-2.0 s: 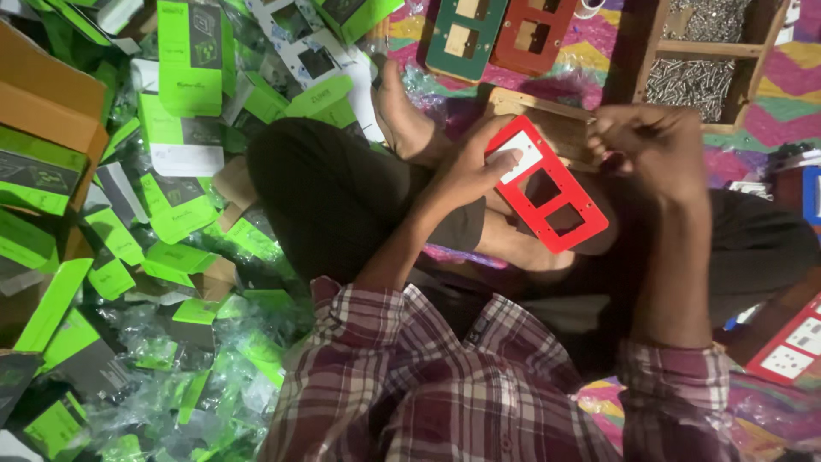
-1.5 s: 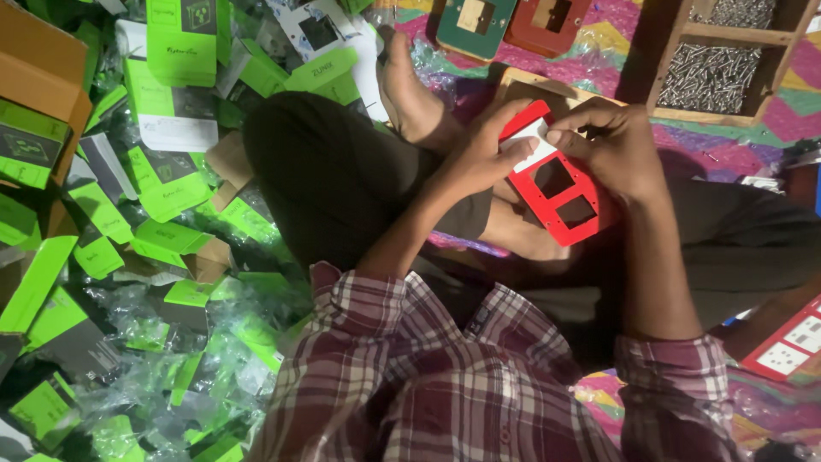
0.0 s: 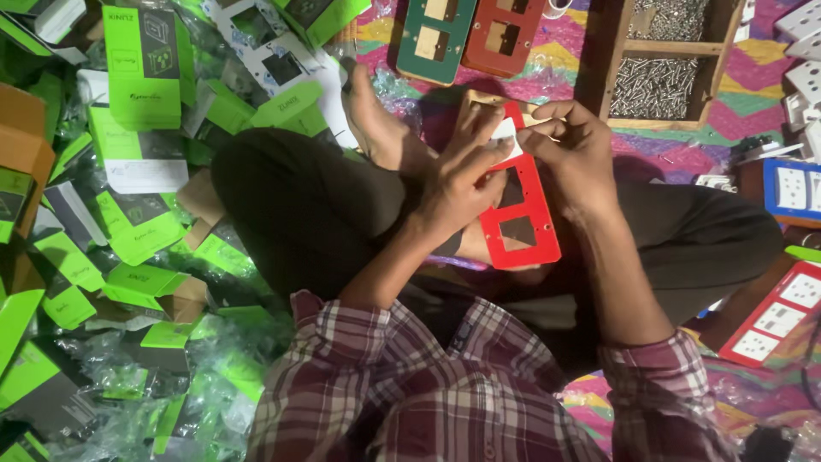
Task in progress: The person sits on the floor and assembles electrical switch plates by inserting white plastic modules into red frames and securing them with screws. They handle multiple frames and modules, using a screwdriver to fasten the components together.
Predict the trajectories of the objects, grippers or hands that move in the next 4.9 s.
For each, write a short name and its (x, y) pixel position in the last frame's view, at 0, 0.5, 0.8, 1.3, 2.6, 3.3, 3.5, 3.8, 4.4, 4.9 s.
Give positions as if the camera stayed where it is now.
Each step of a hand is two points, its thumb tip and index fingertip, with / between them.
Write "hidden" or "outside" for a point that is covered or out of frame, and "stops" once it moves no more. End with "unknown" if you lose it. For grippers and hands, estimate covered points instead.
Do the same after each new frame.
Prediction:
red switch plate frame: (516, 193) (455, 162) (450, 143) (463, 143) (480, 148) (511, 174) (512, 173) (493, 167) (470, 147) (464, 128)
white socket module: (504, 140) (491, 140) (495, 146) (504, 147) (520, 156) (514, 136) (515, 137) (520, 145) (520, 155) (514, 156)
left hand: (500, 163)/(507, 139) (485, 150)/(485, 126) (482, 145)/(501, 138) (493, 147)/(503, 135) (508, 160)/(513, 137) (515, 156)/(514, 131) (514, 158)/(517, 128) (501, 145)/(505, 130) (508, 153)/(520, 135) (496, 145)/(520, 145)
right hand: (525, 137)/(536, 117) (637, 16)/(640, 0) (636, 10)/(630, 14) (603, 78)/(602, 77) (538, 142)/(536, 143) (533, 129)/(528, 137) (533, 127)/(532, 134) (532, 137)/(532, 137) (538, 141)/(540, 135) (529, 140)/(529, 136)

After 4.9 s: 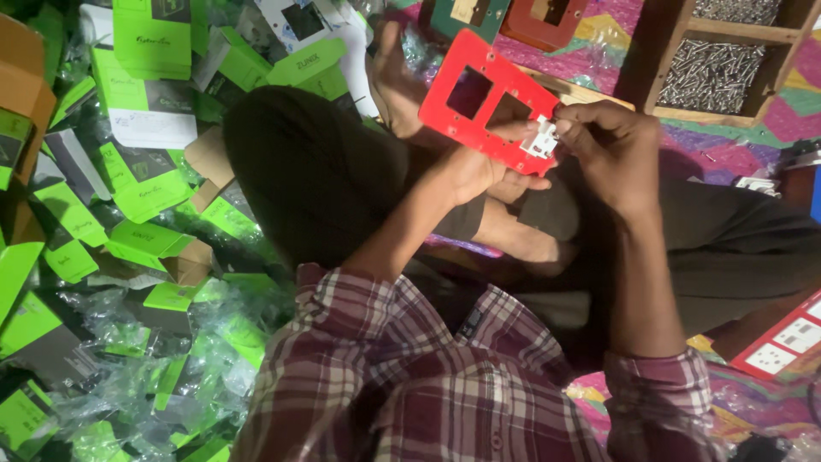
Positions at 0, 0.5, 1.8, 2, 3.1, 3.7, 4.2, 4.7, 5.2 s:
red switch plate frame: (490, 103) (587, 160) (457, 92) (461, 94) (495, 139) (507, 143) (517, 158) stops
white socket module: (540, 137) (571, 103) (510, 107) (515, 109) (534, 125) (535, 118) (534, 115) (540, 115) (544, 117)
left hand: (523, 124)/(548, 126) (571, 131)/(575, 96) (488, 93)/(528, 96) (492, 97)/(529, 96) (528, 135)/(532, 122) (534, 135)/(533, 111) (528, 139)/(538, 107) (533, 134)/(538, 111) (542, 138)/(550, 111)
right hand: (560, 121)/(561, 117) (604, 85)/(601, 82) (598, 84)/(597, 82) (582, 91)/(584, 92) (558, 116)/(557, 110) (552, 112)/(549, 110) (555, 114)/(557, 126) (558, 107)/(556, 118) (559, 114)/(558, 111)

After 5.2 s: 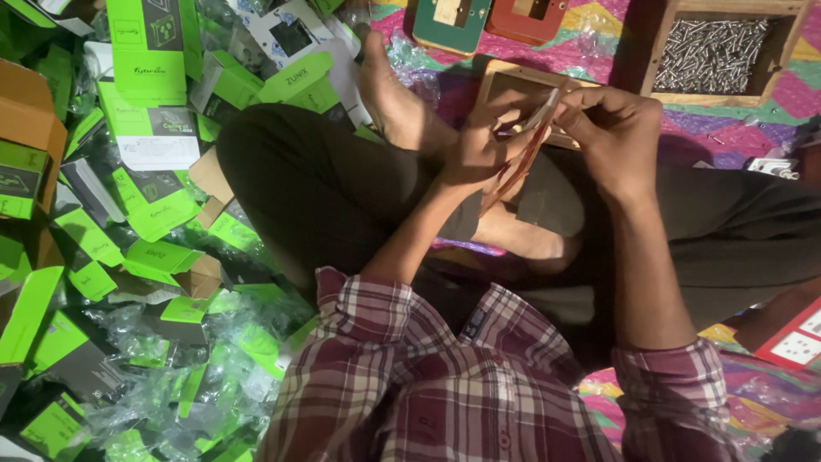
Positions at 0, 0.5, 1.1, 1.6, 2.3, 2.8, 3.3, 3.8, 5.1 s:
left hand: (543, 131)/(548, 104) (543, 130)/(544, 102) (543, 136)/(550, 109) (540, 136)/(544, 117) (538, 133)/(545, 104) (539, 129)/(544, 102) (534, 134)/(544, 103) (536, 134)/(540, 112) (541, 145)/(547, 124)
right hand: (557, 106)/(556, 103) (563, 101)/(563, 99) (564, 110)/(567, 102) (559, 108)/(564, 100) (564, 106)/(567, 111) (562, 104)/(559, 102) (557, 106)/(555, 102) (558, 107)/(559, 98) (577, 98)/(569, 105)

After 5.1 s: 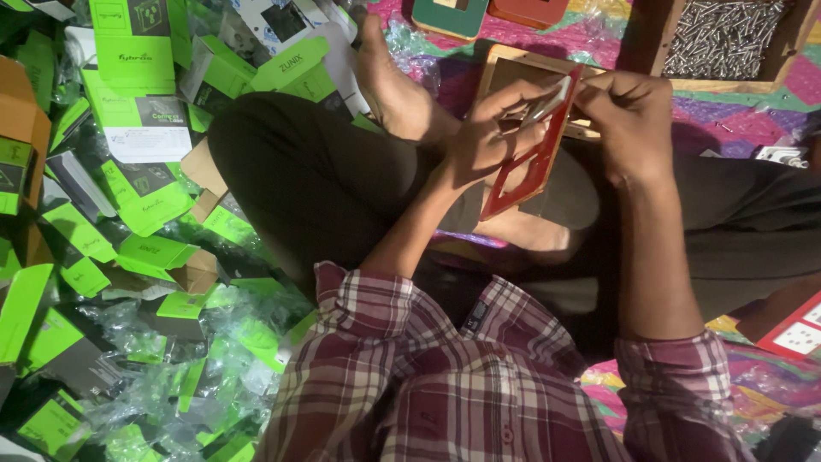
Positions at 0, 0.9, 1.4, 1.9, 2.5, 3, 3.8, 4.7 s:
red switch plate frame: (530, 149) (528, 142) (526, 138) (528, 136) (521, 131) (522, 134) (529, 151) (532, 153)
left hand: (542, 133)/(548, 111) (542, 119)/(546, 97) (539, 118)/(549, 79) (543, 119)/(551, 83) (550, 116)/(554, 85) (546, 119)/(548, 79) (543, 133)/(551, 88) (543, 134)/(551, 91)
right hand: (579, 84)/(571, 91) (567, 89)/(568, 87) (566, 82)/(559, 89) (574, 74)/(564, 101) (565, 88)/(563, 80) (565, 89)/(564, 95) (570, 99)/(571, 90) (567, 97)/(571, 94)

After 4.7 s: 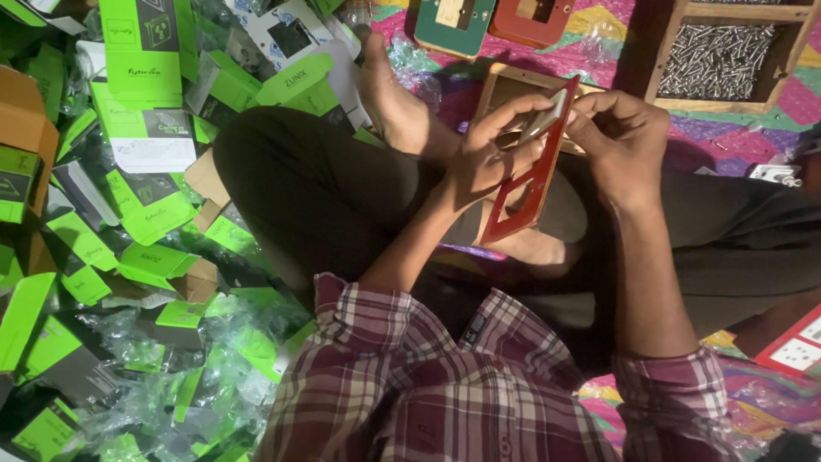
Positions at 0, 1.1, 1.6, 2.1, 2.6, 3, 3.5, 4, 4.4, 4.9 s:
red switch plate frame: (531, 167) (540, 149) (532, 140) (529, 157) (521, 159) (506, 153) (526, 152) (532, 152) (536, 155) (539, 160)
white socket module: (546, 114) (535, 96) (535, 93) (531, 108) (520, 108) (511, 99) (522, 106) (530, 103) (538, 109) (543, 114)
left hand: (542, 148)/(550, 106) (533, 127)/(542, 99) (527, 118)/(528, 105) (530, 132)/(531, 121) (511, 135)/(509, 128) (508, 130)/(514, 121) (517, 132)/(515, 117) (525, 131)/(522, 115) (528, 140)/(531, 122) (533, 148)/(535, 129)
right hand: (566, 113)/(570, 110) (562, 94)/(545, 99) (548, 112)/(541, 97) (540, 108)/(549, 98) (565, 102)/(570, 94) (530, 123)/(530, 113) (651, 58)/(666, 50) (689, 71)/(686, 62) (591, 113)/(593, 112) (569, 110)/(570, 114)

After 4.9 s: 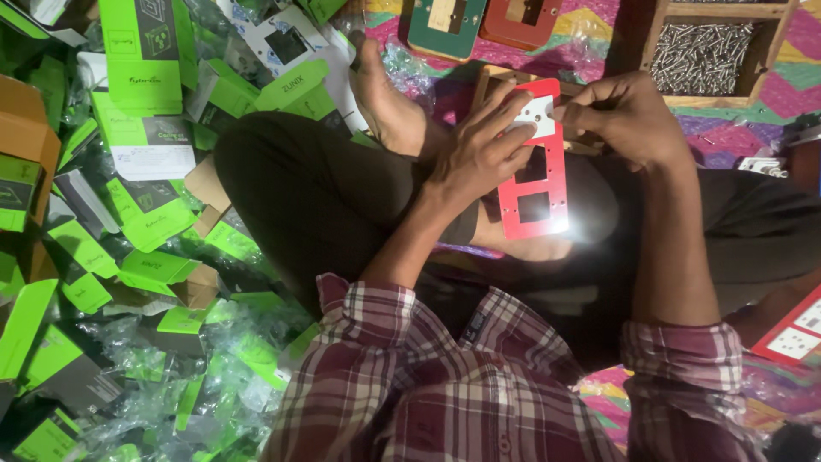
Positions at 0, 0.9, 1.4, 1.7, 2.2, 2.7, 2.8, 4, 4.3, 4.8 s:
red switch plate frame: (532, 162) (533, 159) (533, 156) (529, 141) (468, 108) (468, 100) (470, 101) (508, 133) (488, 132) (456, 117)
white socket module: (535, 117) (537, 114) (534, 106) (512, 91) (510, 90) (507, 83) (509, 85) (525, 102) (513, 105) (481, 87)
left hand: (526, 151)/(528, 132) (526, 147)/(527, 130) (530, 136)/(548, 108) (517, 116)/(517, 77) (491, 102)/(495, 87) (493, 92)/(492, 72) (498, 96)/(499, 76) (528, 112)/(533, 88) (513, 118)/(519, 92) (479, 75)/(490, 63)
right hand: (561, 112)/(562, 116) (548, 117)/(550, 116) (574, 78)/(566, 111) (614, 73)/(595, 74) (577, 82)/(568, 90) (588, 70)/(582, 71) (580, 73)/(578, 76) (540, 97)/(539, 95) (532, 112)/(531, 107) (505, 80)/(505, 69)

